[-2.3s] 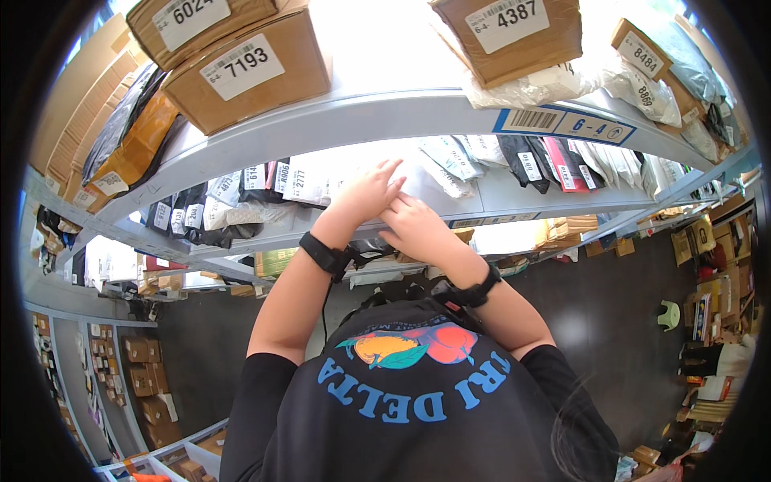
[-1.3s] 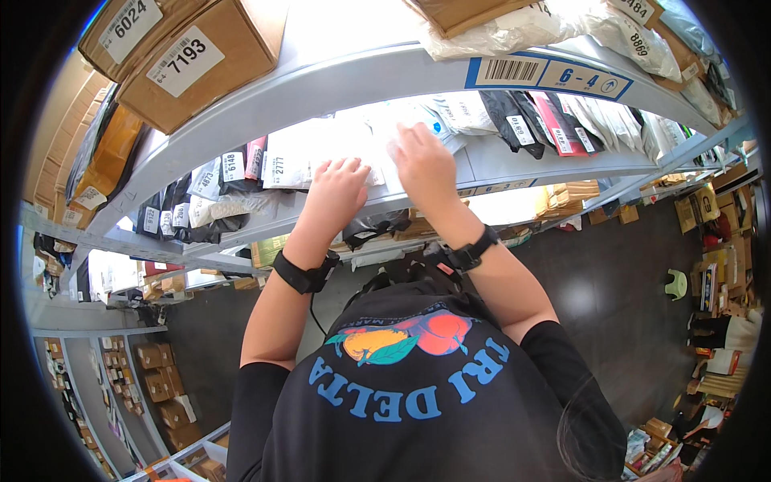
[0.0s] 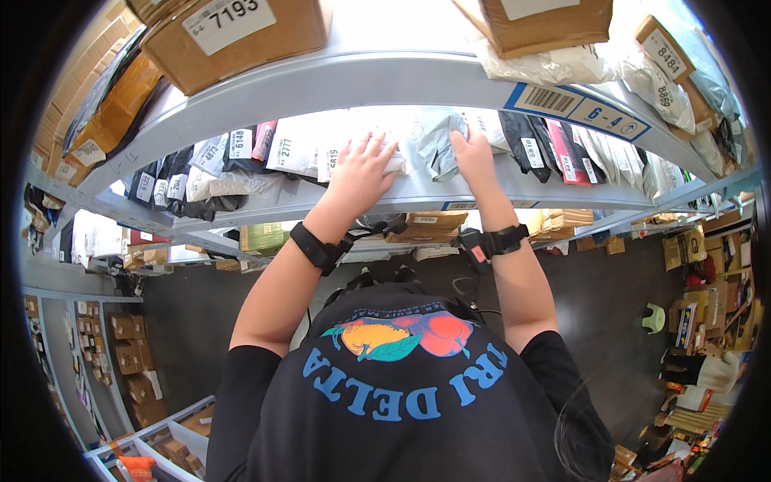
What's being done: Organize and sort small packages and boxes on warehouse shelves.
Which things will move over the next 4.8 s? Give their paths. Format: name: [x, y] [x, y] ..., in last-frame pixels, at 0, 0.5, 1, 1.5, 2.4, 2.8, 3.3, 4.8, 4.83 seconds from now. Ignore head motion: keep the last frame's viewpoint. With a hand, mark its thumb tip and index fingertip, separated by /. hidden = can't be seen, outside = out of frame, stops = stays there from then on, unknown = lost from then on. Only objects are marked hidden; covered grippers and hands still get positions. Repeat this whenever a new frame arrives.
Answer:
long blue patterned mailer 0126: [438, 141] [316, 182] [195, 262] [147, 314] [117, 227] [149, 181] [145, 218] [160, 213] [160, 213]
left hand: [390, 171]/[393, 138] [337, 166]/[339, 146] [206, 280]/[220, 258] [165, 335]/[161, 322] [154, 257]/[136, 230] [169, 193]/[166, 180] [174, 241]/[167, 241] [413, 182]/[422, 162] [410, 180]/[419, 160]
right hand: [451, 133]/[455, 131] [354, 229]/[353, 173] [266, 213]/[240, 163] [154, 192]/[138, 176] [179, 179]/[178, 182] [183, 173]/[183, 174] [170, 179]/[159, 176] [456, 154]/[456, 132] [458, 155]/[458, 133]

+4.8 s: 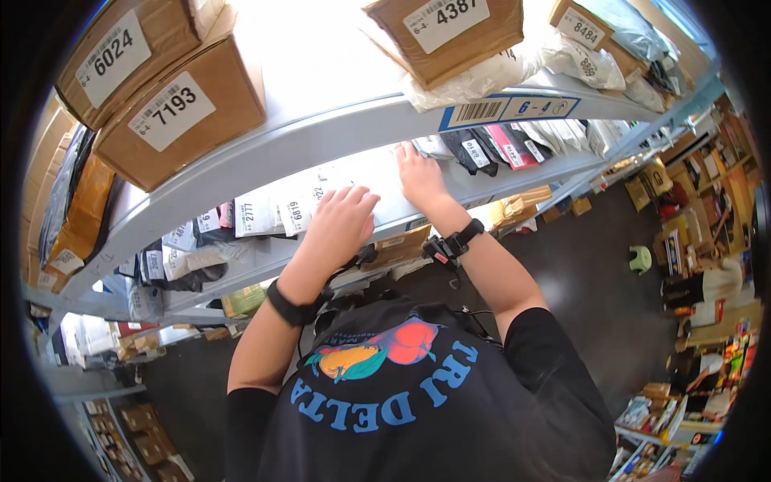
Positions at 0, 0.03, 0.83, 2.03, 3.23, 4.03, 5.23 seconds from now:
pale blue mailer with shipping label: hidden hidden hidden [385, 170] [385, 170] [385, 170] [585, 186]
white padded mailer 8983: [431, 147] [431, 147] [431, 147] [426, 158] [416, 165] [413, 173] [434, 168]
left hand: [373, 211]/[377, 191] [370, 210]/[374, 189] [282, 211]/[279, 200] [355, 193]/[350, 178] [394, 204]/[387, 167] [360, 206]/[351, 193] [438, 210]/[448, 206]
right hand: [408, 174]/[403, 152] [410, 174]/[406, 153] [337, 220]/[328, 194] [417, 167]/[408, 145] [419, 182]/[417, 160] [438, 190]/[417, 170] [576, 200]/[572, 196]

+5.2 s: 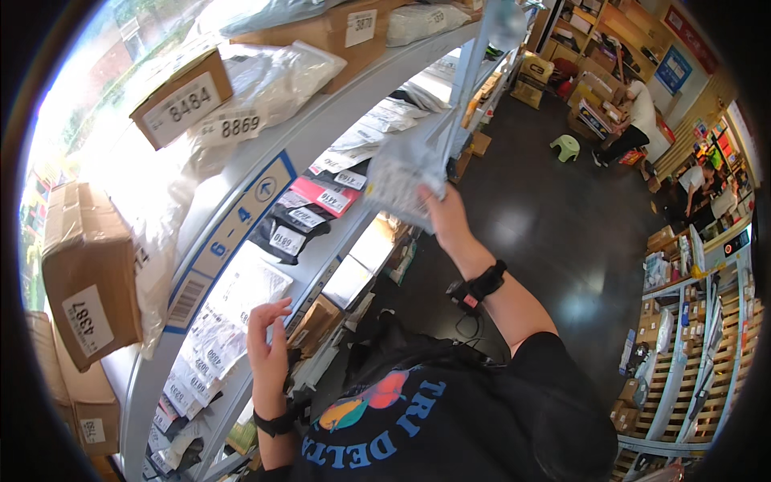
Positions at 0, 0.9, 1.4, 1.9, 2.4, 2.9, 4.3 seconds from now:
pale blue mailer with shipping label: [404, 181] [435, 86] [418, 116] [422, 118] [422, 119] [427, 117] hidden
left hand: [279, 322]/[283, 314] [345, 247]/[340, 236] [403, 144]/[397, 145] [412, 147]/[407, 149] [414, 149]/[409, 150] [418, 148]/[413, 148] [250, 333]/[250, 344]
right hand: [417, 189]/[413, 185] [427, 114]/[419, 99] [436, 149]/[412, 136] [428, 155]/[409, 138] [424, 154]/[408, 138] [428, 150]/[413, 135] [383, 176]/[355, 170]

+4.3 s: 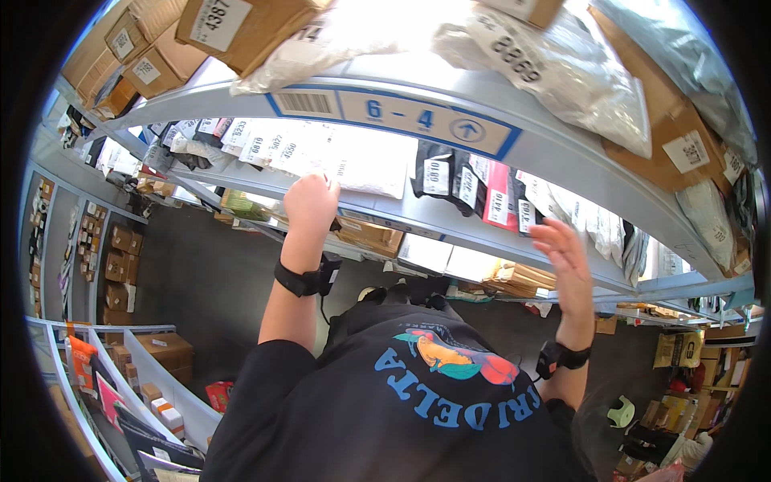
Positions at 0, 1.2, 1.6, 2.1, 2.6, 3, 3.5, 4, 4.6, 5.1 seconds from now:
white padded mailer 8983: [371, 163] [332, 169] [336, 170] [318, 161] [312, 159] stops
black mailer 6810: [435, 174] [435, 174] [442, 175] [344, 157] [351, 156] [354, 156] [341, 152] stops
small white mailer: hidden hidden hidden [452, 184] [452, 184] [485, 189] [387, 171] [386, 166] [392, 168] hidden
black mailer 4648: [467, 184] [467, 184] [467, 184] [467, 184] [467, 184] [467, 184] [467, 184] [467, 184] [445, 178] [398, 172]
left hand: [334, 178]/[324, 182] [292, 165]/[295, 140] [368, 194]/[377, 172] [334, 162]/[341, 148] [329, 172]/[337, 148] [383, 199]/[398, 180] [363, 186]/[378, 164] [360, 193]/[375, 176] [369, 193]/[387, 162] [488, 211]/[495, 198]
right hand: [547, 255]/[542, 222] [334, 196]/[338, 159] [445, 186]/[453, 165] [372, 172]/[370, 144] [377, 189]/[394, 155] [486, 194]/[492, 174] [383, 194]/[392, 162] [445, 208]/[448, 172] [444, 185]/[451, 168] [449, 256]/[451, 237]

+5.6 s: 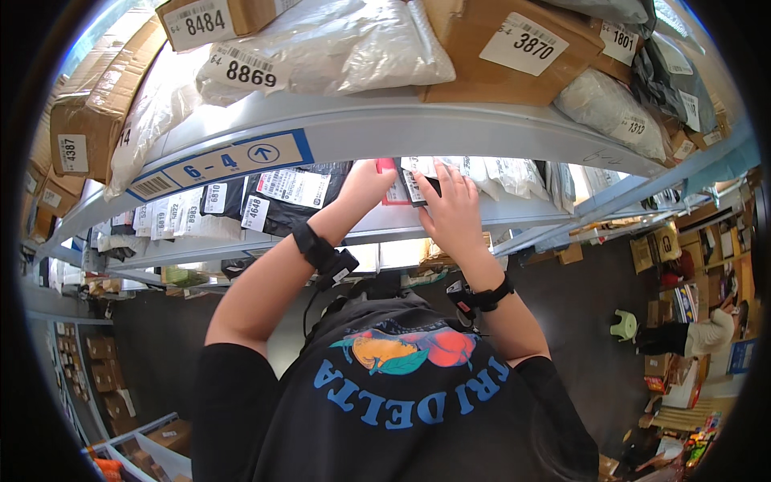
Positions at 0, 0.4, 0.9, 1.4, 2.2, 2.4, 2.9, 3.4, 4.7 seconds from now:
pink mailer 4416: [392, 183] [322, 195] [293, 199] stops
black mailer 4163: [417, 186] [408, 188] [414, 171] [345, 184] [335, 207] stops
white mailer 3757: hidden [426, 164] [426, 164] [426, 164] [456, 165] [424, 171] [350, 192] [381, 188] [414, 207]
white mailer 3638: hidden [453, 170] [453, 170] [453, 170] [453, 170] [453, 170] [453, 170] [429, 166] [410, 179]
left hand: [393, 169]/[391, 163] [288, 184]/[284, 177] [381, 211]/[378, 196] [342, 182]/[339, 178] [392, 172]/[386, 158] [392, 158]/[392, 155] [302, 174]/[303, 168] [331, 173]/[316, 153] [367, 175]/[346, 150]
right hand: [426, 208]/[418, 173] [424, 212]/[425, 191] [423, 188]/[430, 186] [364, 217]/[353, 202] [444, 176]/[445, 161] [428, 182]/[425, 161] [391, 212]/[374, 191] [443, 179]/[445, 157] [474, 186]/[475, 159]

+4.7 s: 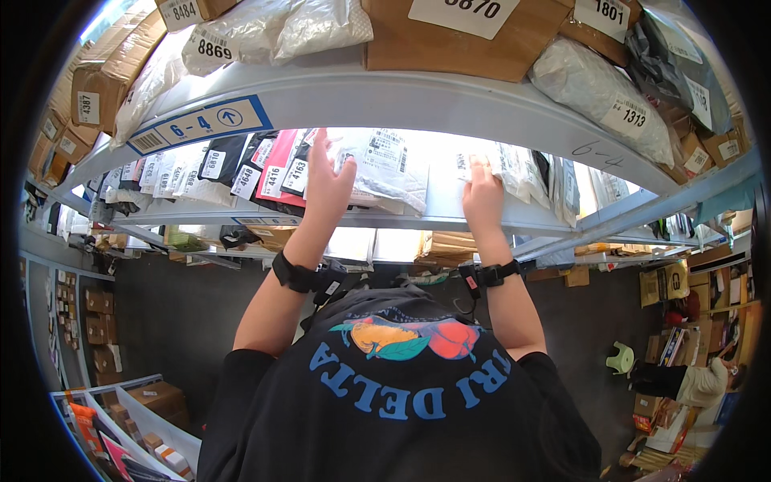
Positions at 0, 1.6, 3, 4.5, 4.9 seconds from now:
white mailer 3638: [388, 163] [367, 158] [367, 158] hidden hidden
white mailer 5905: [475, 164] [406, 159] [406, 150] hidden hidden
white mailer 1924: [520, 172] [524, 176] [504, 205] [67, 353] [70, 259]
left hand: [351, 157]/[335, 131] [461, 178]/[448, 145] [464, 149]/[480, 151] [85, 376]/[77, 345] [85, 276]/[83, 266]
right hand: [469, 183]/[473, 156] [501, 176]/[501, 165] [472, 235]/[464, 202] [159, 243]/[156, 242] [135, 235]/[133, 231]

